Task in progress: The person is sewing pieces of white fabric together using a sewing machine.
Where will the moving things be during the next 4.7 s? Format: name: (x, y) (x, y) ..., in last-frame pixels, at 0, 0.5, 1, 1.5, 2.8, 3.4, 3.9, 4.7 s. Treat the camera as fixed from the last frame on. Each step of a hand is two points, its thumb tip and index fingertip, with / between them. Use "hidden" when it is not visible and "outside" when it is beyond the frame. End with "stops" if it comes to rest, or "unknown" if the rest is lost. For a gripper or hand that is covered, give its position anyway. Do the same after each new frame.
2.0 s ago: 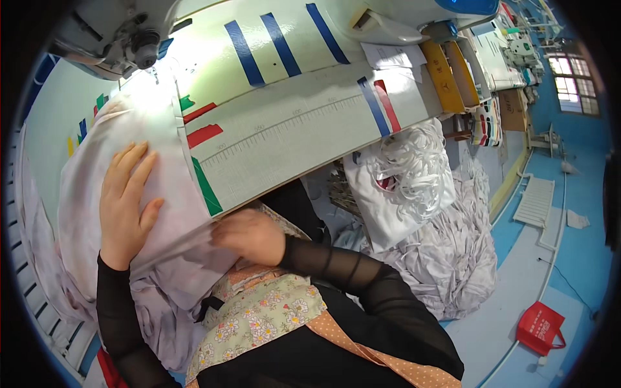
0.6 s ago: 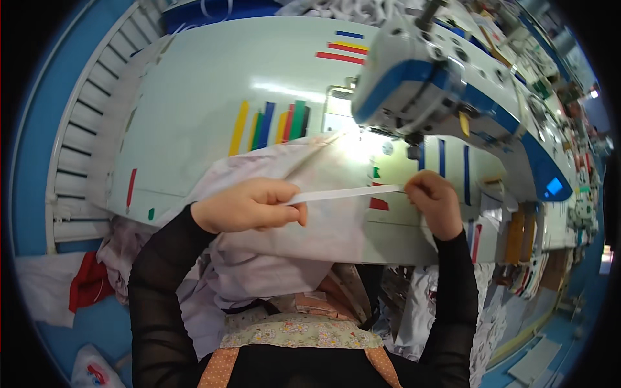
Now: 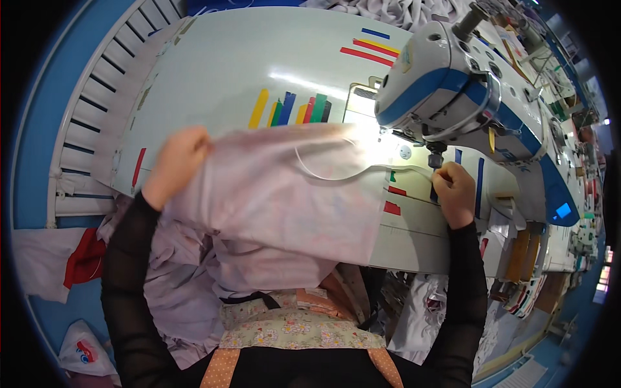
large pale pinkish-white fabric: (281, 199) (311, 213) (314, 204) (319, 202) (314, 208) (314, 210) (309, 213) (243, 233)
white ribbon strip: (349, 176) (382, 170) (370, 152) (366, 142) hidden hidden hidden hidden
left hand: (206, 147)/(205, 143) (340, 168)/(333, 162) (341, 137)/(324, 135) (341, 136)/(327, 131) (353, 168)/(373, 150) (353, 161)/(372, 146) (347, 160)/(367, 146) (226, 296)/(228, 272)
right hand: (437, 174)/(441, 178) (434, 173)/(441, 177) (435, 171)/(438, 170) (395, 183)/(403, 158) (393, 172)/(407, 151) (399, 166)/(401, 143) (409, 166)/(416, 155) (247, 266)/(234, 256)

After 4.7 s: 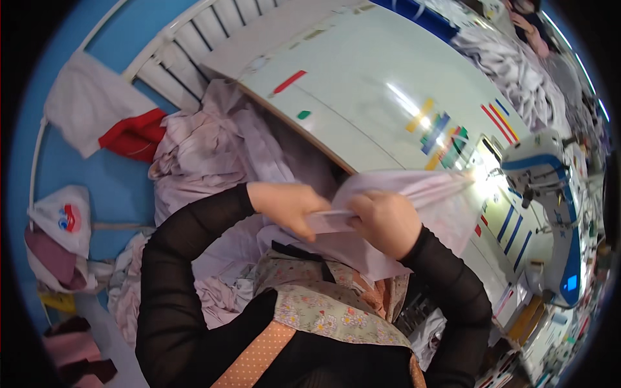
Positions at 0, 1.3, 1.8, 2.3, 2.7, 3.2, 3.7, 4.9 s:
large pale pinkish-white fabric: (369, 189) (184, 179) (297, 234) (359, 218) (391, 104) (369, 162) (374, 207) (367, 195)
left hand: (312, 238)/(323, 218) (64, 185)/(58, 177) (340, 216)/(386, 86) (281, 242)/(293, 228) outside (373, 128)/(387, 108) (382, 168)/(392, 157) (373, 332)/(376, 326)
right hand: (361, 217)/(357, 202) (552, 146)/(552, 132) (375, 153)/(354, 118) (415, 172)/(405, 150) (529, 90)/(527, 79) (407, 264)/(422, 249) (444, 301)/(444, 285) (381, 341)/(382, 338)

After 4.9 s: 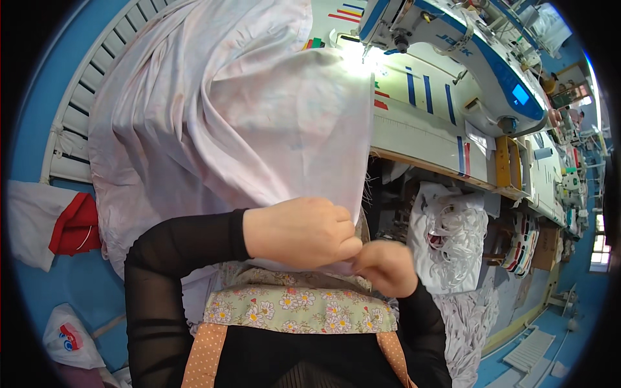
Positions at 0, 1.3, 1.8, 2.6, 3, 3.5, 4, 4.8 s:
large pale pinkish-white fabric: (243, 131) (264, 72) (290, 84) (247, 85) (213, 148) (182, 164) (177, 184) (148, 192)
left hand: (337, 253)/(334, 245) (333, 125)/(352, 118) (338, 72)/(349, 58) (314, 99)/(319, 68) (226, 222)/(225, 216) (185, 231)/(183, 229) (201, 229)/(193, 224) (179, 255)/(174, 248)
right hand: (360, 261)/(354, 256) (354, 200)/(346, 186) (360, 158)/(353, 141) (359, 100)/(358, 94) (347, 84)/(345, 81) (268, 146)/(259, 145) (219, 190)/(218, 189) (194, 67)/(201, 64)

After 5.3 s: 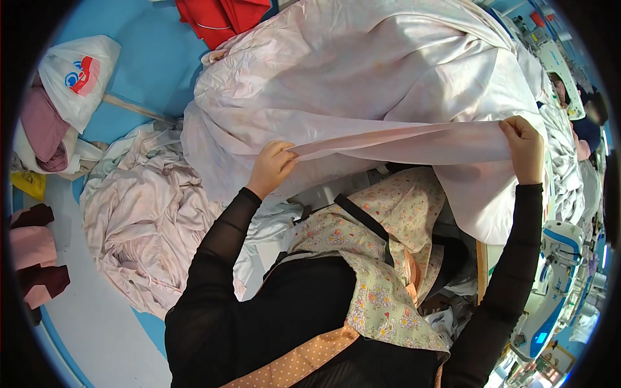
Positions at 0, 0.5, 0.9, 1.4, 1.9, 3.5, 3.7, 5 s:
large pale pinkish-white fabric: (359, 97) (378, 111) (374, 116) (474, 184) (474, 167) (504, 183) (509, 185) (523, 142)
left hand: (294, 162)/(292, 157) (157, 136)/(156, 133) (138, 140)/(138, 138) (139, 136)/(138, 125) (382, 223)/(396, 222) (512, 144)/(508, 137) (516, 142)/(512, 134) (525, 127)/(522, 122)
right hand: (504, 123)/(506, 126) (416, 180)/(416, 172) (414, 204)/(414, 187) (530, 249)/(536, 229) (416, 298)/(417, 291) (452, 286)/(460, 274) (468, 281)/(477, 272) (499, 255)/(502, 248)

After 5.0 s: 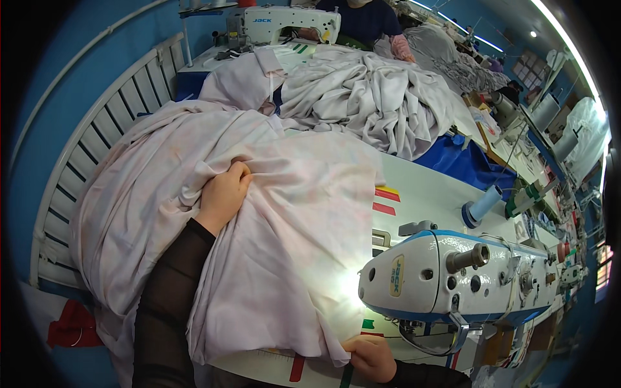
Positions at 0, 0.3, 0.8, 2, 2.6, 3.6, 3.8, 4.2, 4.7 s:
large pale pinkish-white fabric: (243, 223) (245, 221) (241, 230) outside (228, 337) (248, 278) (252, 267) (222, 254) (210, 295)
right hand: (345, 356)/(340, 349) (347, 357)/(341, 350) (347, 348)/(339, 345) outside outside outside outside/(316, 384) outside outside

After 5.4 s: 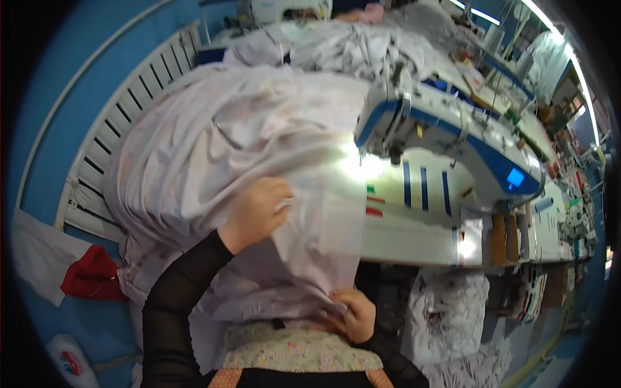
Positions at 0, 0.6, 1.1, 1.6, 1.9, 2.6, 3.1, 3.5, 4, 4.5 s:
large pale pinkish-white fabric: (243, 175) (258, 185) (273, 175) (283, 172) (285, 164) (266, 192) (238, 228) (222, 234) (184, 250) (181, 252)
left hand: (285, 210)/(289, 198) (290, 250)/(302, 231) (289, 176)/(281, 162) (298, 141)/(290, 138) (301, 123)/(293, 120) (302, 113)/(300, 95) (245, 309)/(237, 295) (232, 304)/(230, 298) (230, 307)/(220, 300) (162, 287)/(159, 283)
right hand: (339, 309)/(335, 300) (341, 308)/(338, 301) (342, 302)/(337, 297) (348, 288)/(339, 278) (352, 269)/(341, 258) (351, 217)/(348, 213) (356, 193)/(354, 193) (357, 183)/(358, 184) (247, 306)/(229, 295) (324, 292)/(325, 290)

